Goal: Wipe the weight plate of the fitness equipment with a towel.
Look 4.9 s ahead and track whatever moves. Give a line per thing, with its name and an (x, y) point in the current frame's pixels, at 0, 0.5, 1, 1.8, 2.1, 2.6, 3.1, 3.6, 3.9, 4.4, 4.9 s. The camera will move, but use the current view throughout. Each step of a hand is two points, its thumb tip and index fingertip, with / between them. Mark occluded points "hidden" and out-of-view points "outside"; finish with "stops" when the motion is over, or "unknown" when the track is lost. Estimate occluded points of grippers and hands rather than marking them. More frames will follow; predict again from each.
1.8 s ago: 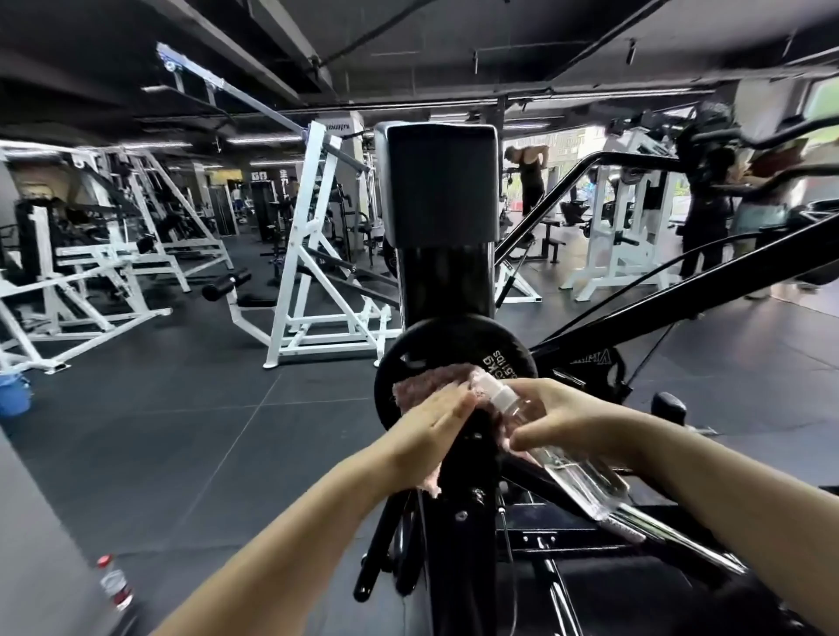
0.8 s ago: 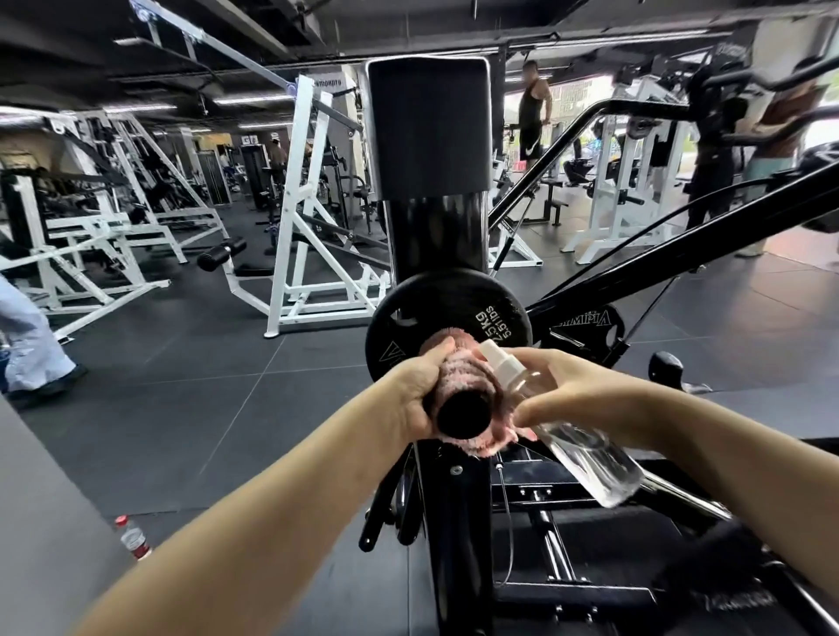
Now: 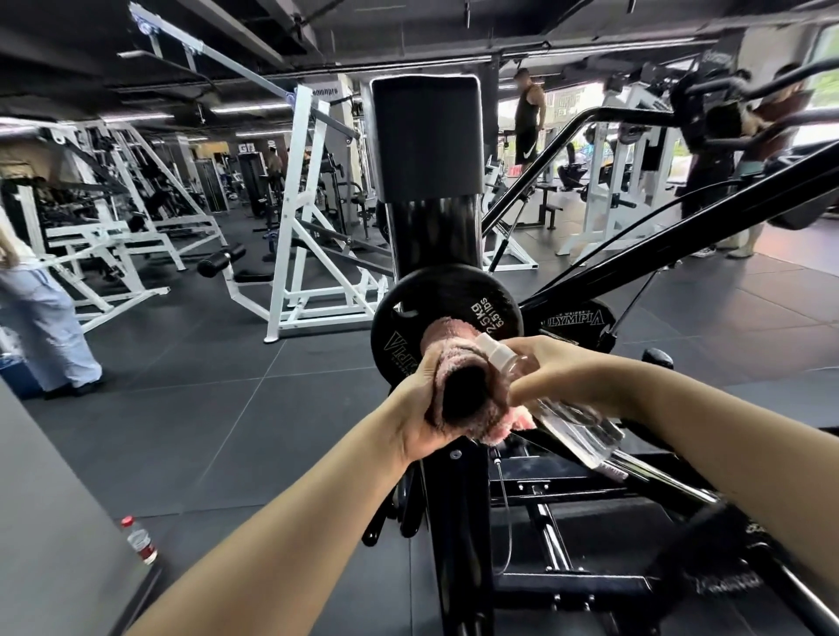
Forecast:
pink striped towel: (459, 361) (472, 395) (452, 372) (455, 279) (464, 279) (450, 283) (432, 303) (404, 314) (424, 293) (417, 302) (400, 323)
clear spray bottle: (553, 404) (577, 439) (556, 423) (557, 332) (513, 314) (511, 324) (522, 338) (512, 319) (495, 317) (503, 335) (525, 374)
left hand: (448, 342)/(487, 370) (472, 395)/(481, 398) (479, 402)/(485, 388) (454, 315)/(480, 257) (460, 305)/(480, 279) (439, 312)/(462, 278) (404, 324)/(430, 284) (405, 308)/(413, 278) (447, 316)/(424, 266) (426, 311)/(394, 265) (410, 340)/(370, 300)
right hand: (515, 411)/(492, 391) (531, 441)/(505, 412) (510, 424)/(479, 390) (512, 318)/(513, 293) (478, 307)/(484, 278) (484, 313)/(485, 278) (497, 328)/(500, 293) (482, 316)/(488, 268) (460, 319)/(461, 269) (476, 329)/(481, 273) (495, 365)/(505, 307)

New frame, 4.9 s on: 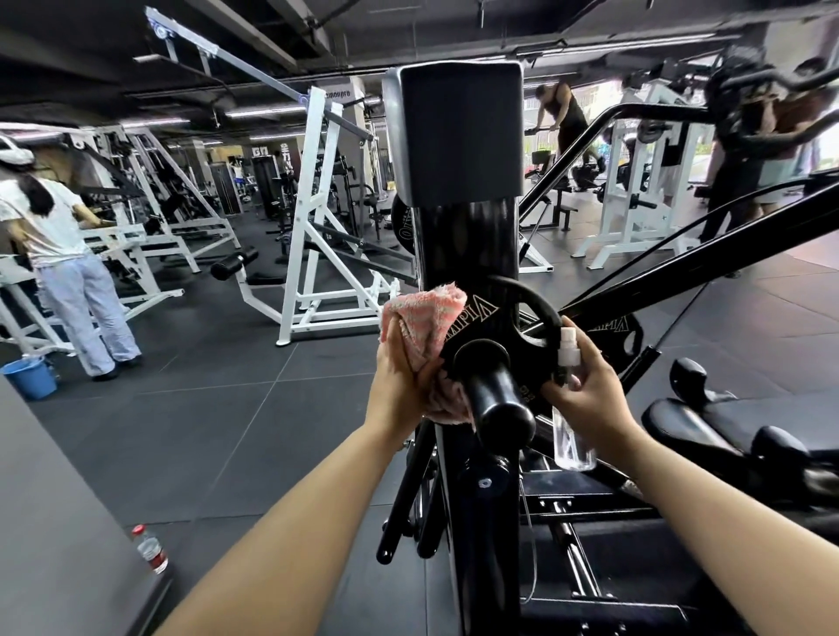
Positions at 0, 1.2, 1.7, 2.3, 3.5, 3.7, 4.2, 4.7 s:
pink striped towel: (426, 338) (439, 327) (428, 368) (435, 341) (426, 395) (384, 397) (424, 319) (429, 339)
clear spray bottle: (572, 400) (554, 383) (551, 362) (527, 339) (556, 392) (567, 385) (514, 297) (520, 330)
left hand: (437, 357)/(393, 313) (445, 348)/(404, 297) (436, 375)/(397, 343) (437, 343)/(409, 327) (436, 420)/(412, 388) (377, 377)/(370, 350) (419, 326)/(426, 270) (441, 359)/(427, 318)
right hand: (537, 389)/(546, 322) (522, 372)/(545, 296) (513, 351)/(520, 275) (493, 340)/(489, 270) (523, 381)/(553, 308) (520, 371)/(540, 298) (481, 306)/(471, 246) (490, 340)/(478, 273)

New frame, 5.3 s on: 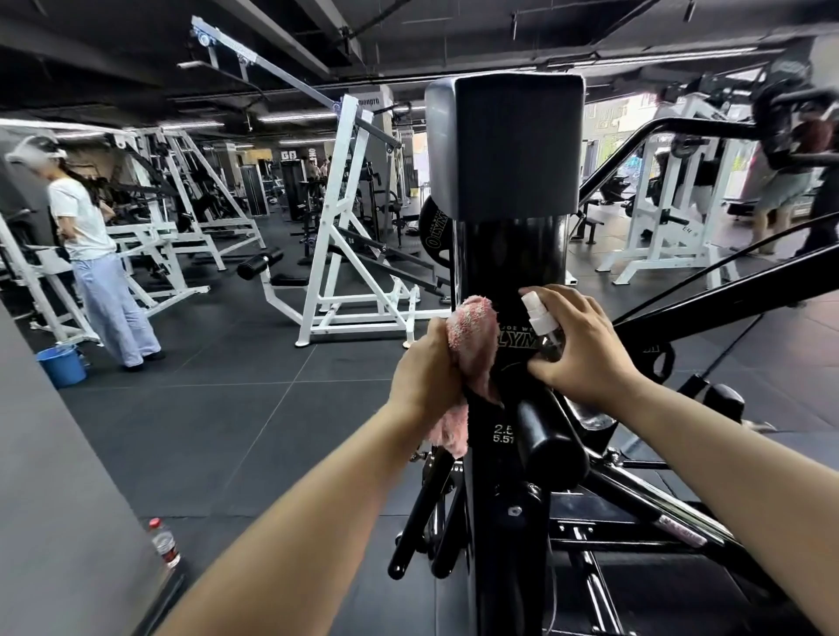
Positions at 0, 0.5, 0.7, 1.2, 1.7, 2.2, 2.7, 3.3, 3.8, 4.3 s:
pink striped towel: (469, 365) (460, 378) (464, 413) (462, 387) (463, 405) (490, 385) (482, 395) (473, 374) (461, 390) (439, 446)
clear spray bottle: (564, 359) (560, 354) (562, 356) (551, 354) (561, 358) (580, 374) (589, 378) (574, 360) (558, 361) (577, 373)
left hand: (462, 353)/(450, 344) (473, 371)/(465, 355) (475, 398)/(484, 381) (460, 352)/(474, 307) (465, 375)/(469, 365) (487, 405)/(485, 384) (481, 392)/(485, 376) (449, 353)/(457, 332) (445, 350)/(459, 368) (437, 405)/(451, 379)
right hand: (530, 362)/(520, 293) (522, 355)/(512, 292) (524, 354)/(514, 290) (512, 353)/(514, 286) (520, 354)/(519, 287) (536, 367)/(541, 293) (548, 368)/(549, 293) (537, 360)/(523, 293) (525, 363)/(502, 297) (541, 370)/(530, 298)

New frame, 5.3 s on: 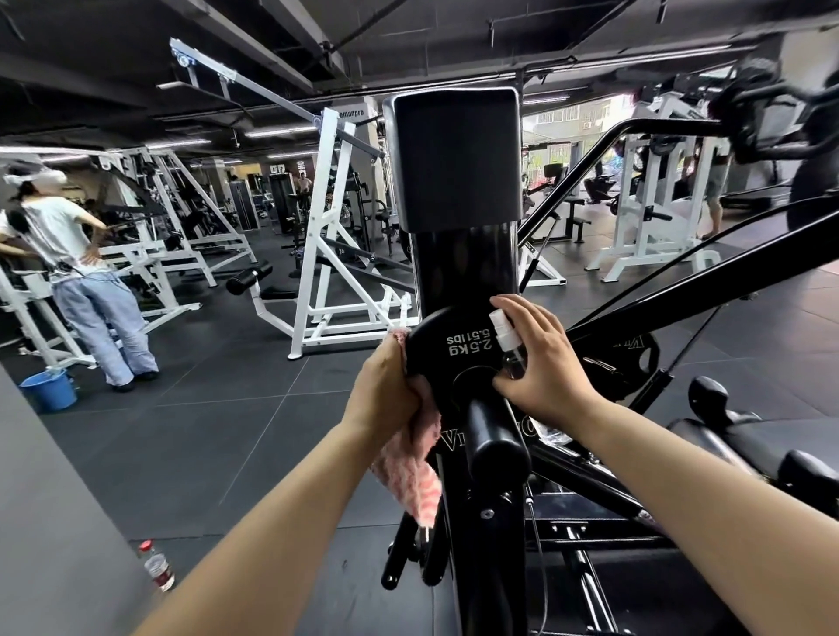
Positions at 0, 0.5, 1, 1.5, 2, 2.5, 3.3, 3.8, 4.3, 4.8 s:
pink striped towel: (414, 449) (421, 438) (433, 443) (423, 401) (419, 409) (398, 439) (453, 458) (441, 387) (430, 395) (433, 384)
clear spray bottle: (522, 370) (530, 379) (529, 377) (559, 400) (558, 405) (561, 407) (566, 418) (534, 381) (536, 383) (556, 399)
left hand: (409, 374)/(414, 353) (414, 394)/(423, 378) (413, 407)/(430, 402) (416, 364)/(423, 357) (424, 369)/(428, 367) (391, 387)/(411, 395) (451, 475)/(435, 411) (420, 316)/(439, 335) (431, 424)/(419, 403) (402, 403)/(410, 400)
right hand: (494, 375)/(492, 302) (493, 375)/(492, 301) (493, 376)/(495, 301) (525, 391)/(533, 321) (525, 396)/(539, 322) (522, 397)/(533, 324) (525, 406)/(545, 330) (501, 378)/(493, 306) (507, 381)/(501, 306) (527, 398)/(530, 316)

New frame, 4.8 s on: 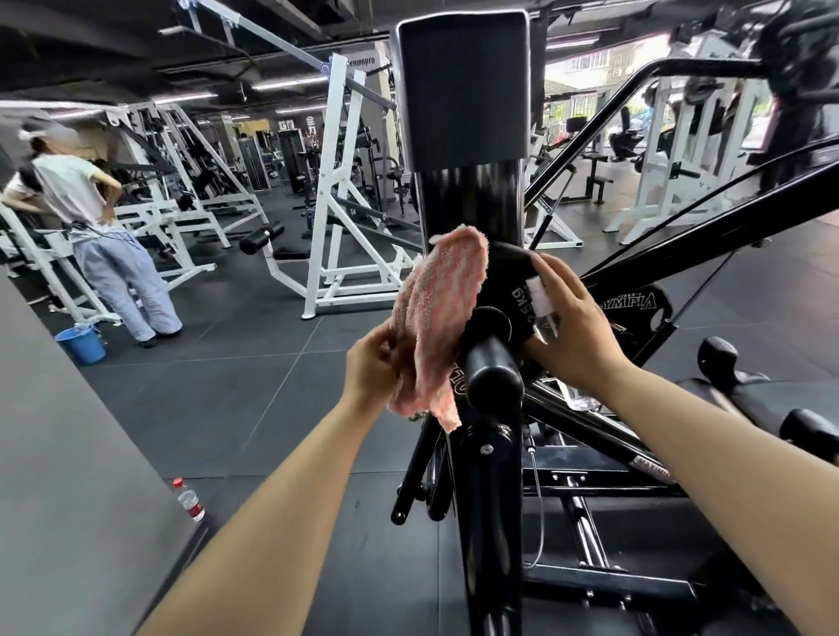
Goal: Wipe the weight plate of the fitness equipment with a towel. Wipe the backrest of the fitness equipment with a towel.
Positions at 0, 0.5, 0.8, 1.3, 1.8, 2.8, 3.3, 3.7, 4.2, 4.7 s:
pink striped towel: (437, 325) (442, 320) (448, 319) (434, 349) (438, 376) (326, 502) (226, 425) (252, 356) (278, 274) (323, 233)
clear spray bottle: (554, 338) (536, 312) (537, 322) (536, 321) (559, 357) (435, 510) (340, 439) (331, 363) (328, 274) (348, 242)
left hand: (407, 343)/(414, 340) (430, 255)/(422, 237) (459, 262)/(437, 249) (418, 306)/(405, 309) (421, 344)/(394, 329) (307, 458)/(307, 445) (222, 396)/(228, 386) (250, 333)/(256, 325) (278, 261)/(282, 256) (327, 223)/(331, 219)
right hand: (526, 338)/(532, 258) (509, 315)/(501, 243) (503, 321)/(503, 245) (509, 321)/(506, 245) (528, 344)/(547, 269) (412, 505)/(403, 445) (327, 424)/(337, 381) (323, 350)/(334, 317) (325, 270)/(329, 247) (351, 238)/(355, 218)

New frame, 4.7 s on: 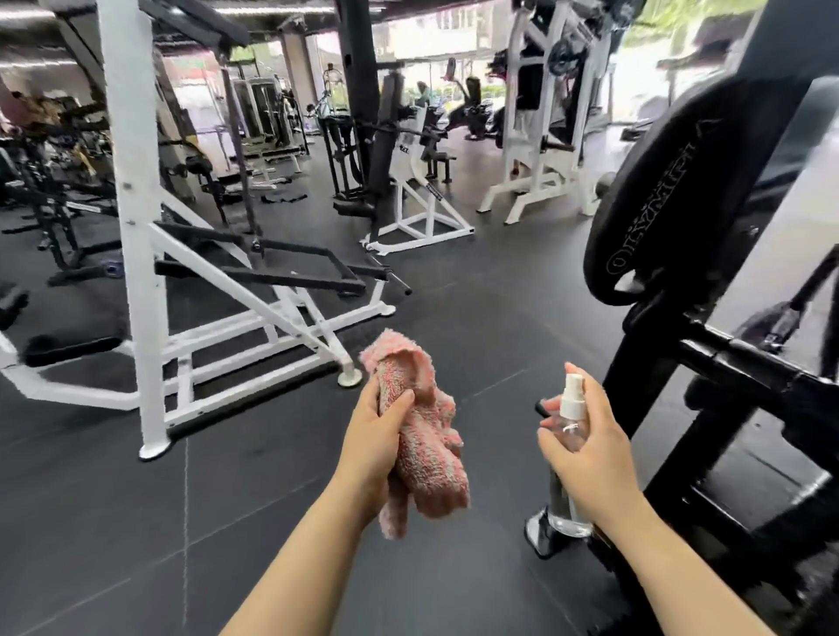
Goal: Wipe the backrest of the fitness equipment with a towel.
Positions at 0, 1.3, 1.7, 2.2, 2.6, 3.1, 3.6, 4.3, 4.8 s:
pink striped towel: (417, 430) (548, 194) (604, 208) (648, 177) (592, 191) (578, 197) (575, 200) (569, 211) (579, 201)
clear spray bottle: (570, 456) (550, 219) (569, 208) (584, 200) (602, 171) (622, 151) (605, 181) (616, 251) (575, 252)
left hand: (417, 388)/(420, 366) (559, 179)/(572, 169) (643, 169)/(670, 160) (640, 173)/(668, 168) (633, 152)/(626, 156) (612, 167)/(606, 180) (606, 171)/(604, 182) (600, 188)/(594, 198) (610, 170)/(607, 182)
right hand: (541, 422)/(555, 360) (570, 217)/(576, 165) (593, 202)/(600, 150) (606, 190)/(632, 140) (620, 153)/(651, 110) (635, 140)/(664, 107) (613, 176)/(646, 147) (633, 244)/(622, 244) (578, 248)/(614, 229)

